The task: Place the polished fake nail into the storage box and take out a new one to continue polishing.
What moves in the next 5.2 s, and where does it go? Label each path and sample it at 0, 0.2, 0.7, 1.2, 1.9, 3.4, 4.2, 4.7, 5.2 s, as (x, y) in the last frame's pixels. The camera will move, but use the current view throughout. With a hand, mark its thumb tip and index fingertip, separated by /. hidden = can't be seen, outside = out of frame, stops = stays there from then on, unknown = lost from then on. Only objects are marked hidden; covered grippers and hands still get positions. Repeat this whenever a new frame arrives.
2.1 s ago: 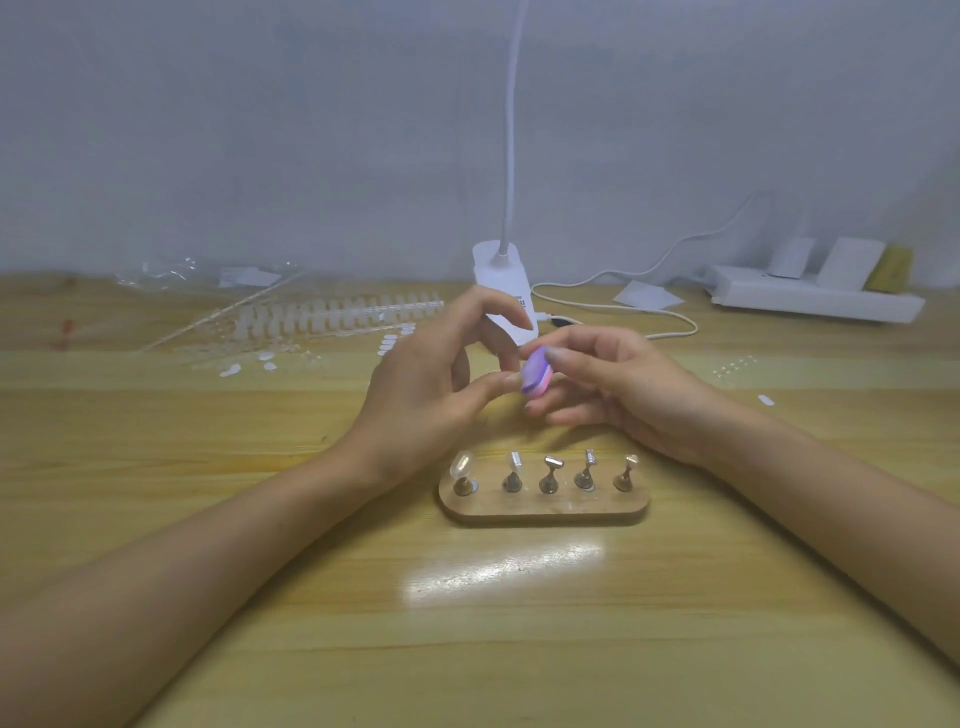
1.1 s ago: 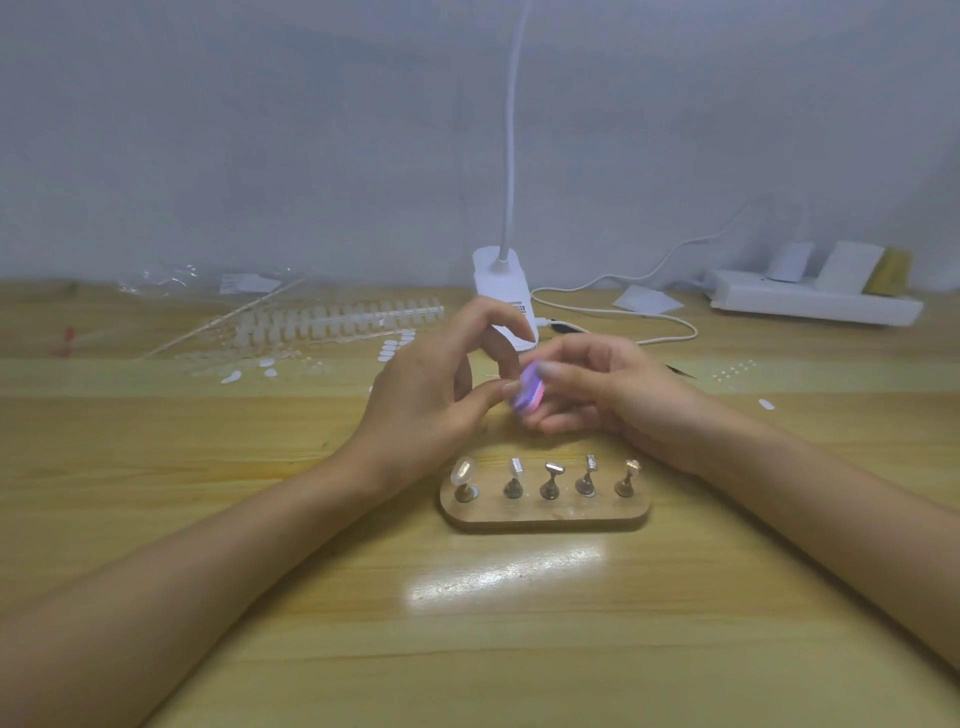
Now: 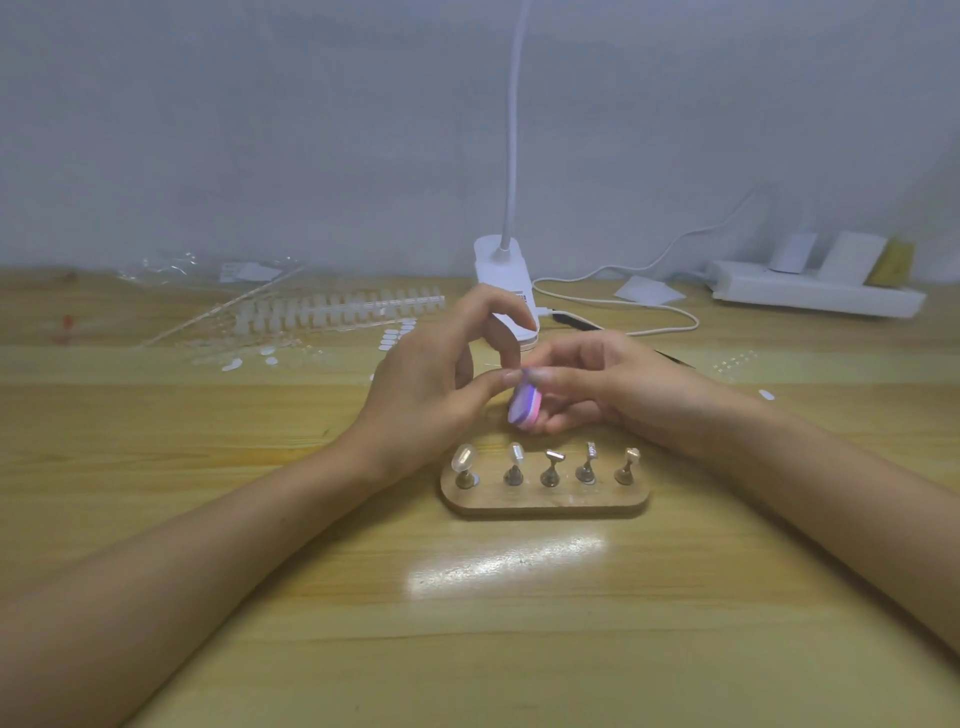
purple and pink nail buffer: (525, 404) (536, 377) (566, 342) (556, 403) stops
clear fake nail: (522, 374) (527, 380) (526, 373) (548, 368) (588, 384) (555, 453) stops
left hand: (523, 374)/(528, 329) (527, 381)/(534, 331) (527, 376)/(512, 307) (540, 363)/(506, 269) (599, 367)/(538, 237) (582, 464)/(555, 337) (581, 502)/(573, 319) (511, 372)/(517, 354) (513, 376)/(512, 373)
right hand: (533, 372)/(513, 380) (545, 355)/(519, 359) (582, 326)/(563, 325) (549, 379)/(534, 351) (589, 388)/(585, 369) (546, 475)/(557, 454) (607, 346)/(577, 374) (541, 368)/(540, 350) (545, 376)/(547, 373)

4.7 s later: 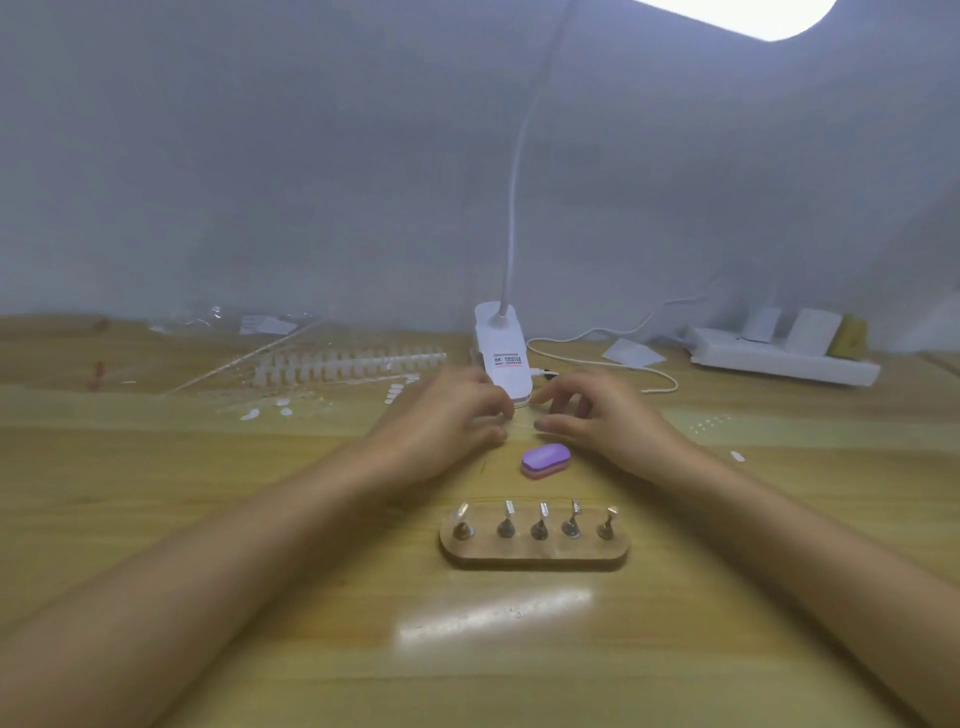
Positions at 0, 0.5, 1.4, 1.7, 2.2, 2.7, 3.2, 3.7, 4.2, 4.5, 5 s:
purple and pink nail buffer: (546, 459) (546, 459) (546, 459) (546, 459) (546, 459) (530, 444) (533, 425) (526, 444) (527, 429) (546, 404) (533, 427)
left hand: (506, 429)/(512, 411) (507, 432)/(507, 430) (505, 399)/(500, 416) (498, 423)/(503, 417) (516, 416)/(515, 408) (522, 423)/(516, 423) stops
right hand: (533, 425)/(532, 408) (536, 433)/(539, 430) (527, 424)/(539, 426) (534, 414)/(552, 410) (536, 416)/(524, 407) (529, 456)/(531, 439) (534, 421)/(541, 412) (536, 424)/(542, 416) (534, 422)/(544, 412) (548, 405)/(549, 399) (537, 420)/(541, 411)

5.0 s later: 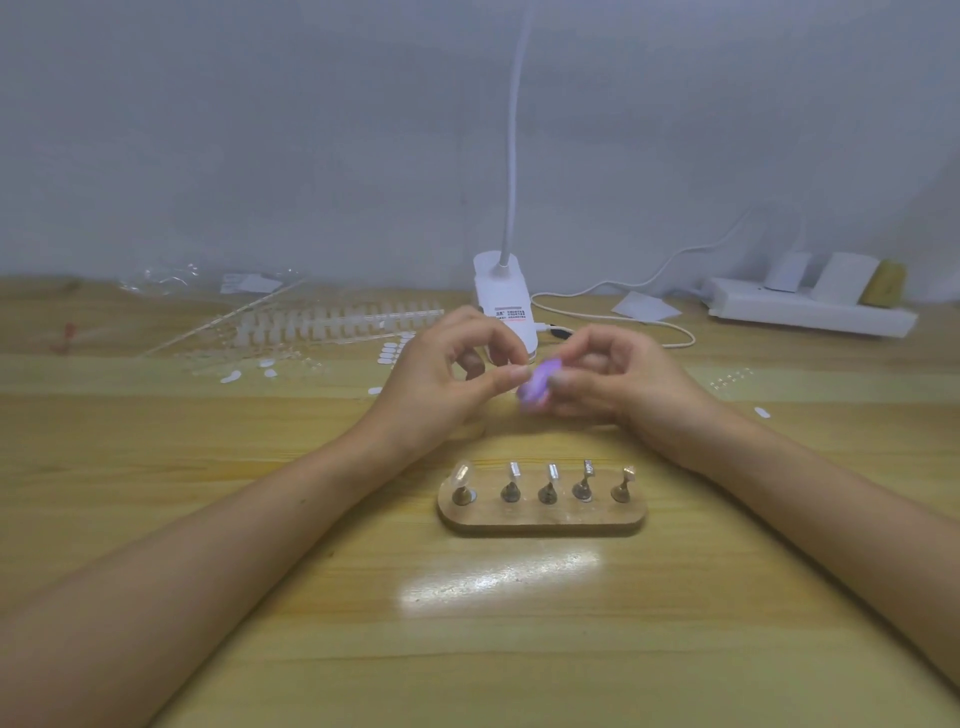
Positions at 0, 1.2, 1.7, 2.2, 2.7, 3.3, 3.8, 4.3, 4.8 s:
purple and pink nail buffer: (538, 383) (532, 394) (539, 376) (543, 373) (532, 394) (539, 375) (539, 379) (526, 404) (536, 377)

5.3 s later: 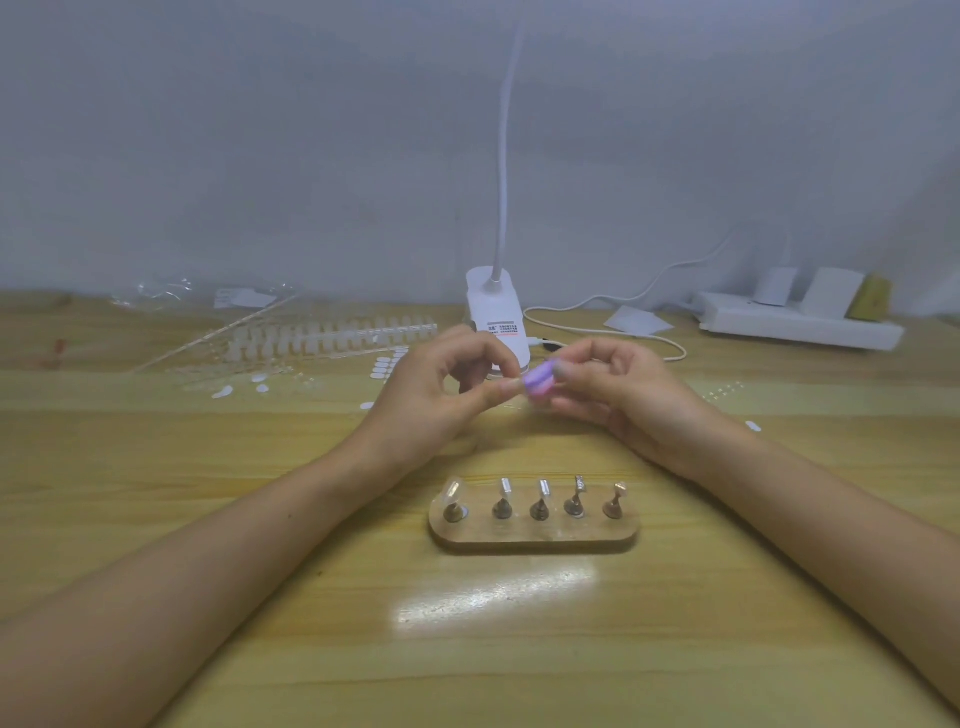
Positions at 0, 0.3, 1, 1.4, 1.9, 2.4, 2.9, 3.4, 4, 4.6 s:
purple and pink nail buffer: (540, 378) (518, 427) (522, 400) (520, 416) (531, 393) (531, 401) (534, 391) (526, 410) (534, 394) (535, 390)
right hand: (545, 377)/(543, 374) (530, 399)/(529, 390) (534, 392)/(533, 387) (536, 396)/(537, 387) (542, 386)/(542, 380) (542, 394)/(539, 386) (547, 387)/(546, 377) (534, 400)/(537, 389) (539, 395)/(538, 384) (541, 390)/(543, 382)

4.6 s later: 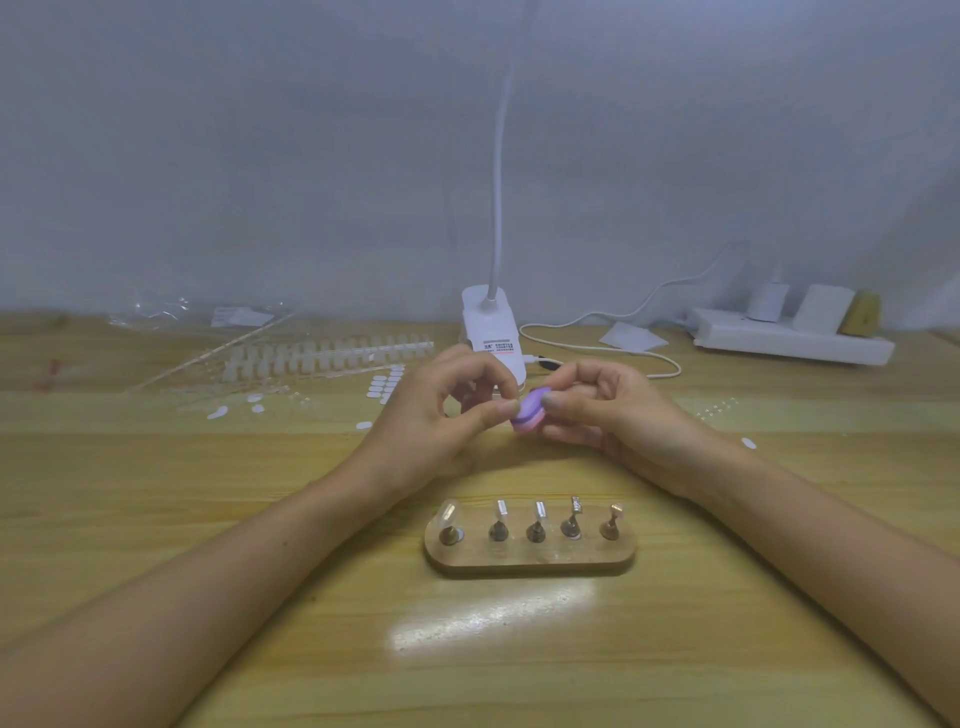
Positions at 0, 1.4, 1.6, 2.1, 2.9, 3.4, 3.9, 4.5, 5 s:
purple and pink nail buffer: (531, 410) (519, 443) (517, 446) (524, 421) (534, 403) (516, 453) stops
clear fake nail: (519, 401) (522, 408) (522, 408) (520, 403) (519, 401) (532, 385) (590, 376) (576, 506) (574, 503)
left hand: (517, 408)/(515, 410) (516, 413)/(516, 413) (514, 411)/(514, 411) (517, 412)/(516, 410) (518, 404)/(513, 407) (533, 388)/(524, 408) (597, 371)/(583, 383) (616, 518)/(605, 412) (611, 518)/(597, 405)
right hand: (537, 409)/(538, 400) (525, 418)/(523, 416) (525, 419)/(523, 417) (531, 413)/(530, 411) (546, 397)/(545, 391) (527, 408)/(527, 385) (587, 385)/(593, 367) (574, 525)/(580, 516) (575, 527)/(573, 511)

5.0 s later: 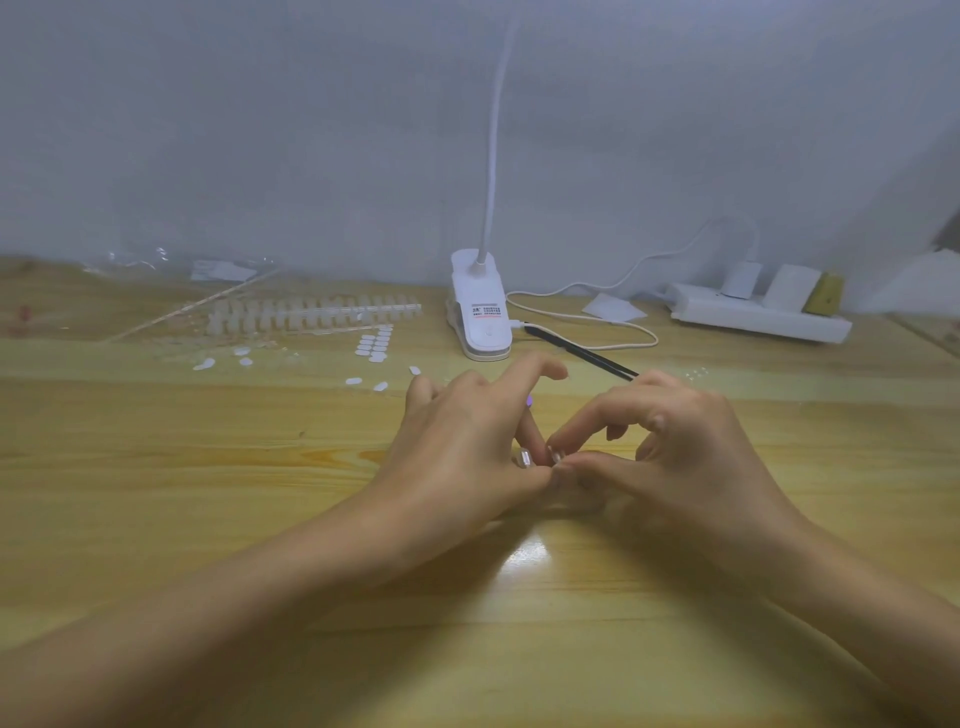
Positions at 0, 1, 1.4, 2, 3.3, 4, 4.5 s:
clear plastic strip of nail tips: hidden hidden hidden hidden (493, 388) (496, 369) (496, 355)
left hand: (591, 465)/(582, 365) (576, 456)/(579, 369) (578, 456)/(581, 369) (581, 454)/(583, 370) (473, 387)/(469, 380) (480, 367)/(479, 373) (476, 324)/(465, 343)
right hand: (558, 474)/(555, 461) (552, 479)/(554, 456) (554, 472)/(557, 459) (554, 461)/(563, 464) (511, 380)/(515, 373) (529, 360)/(537, 361) (520, 354)/(538, 352)

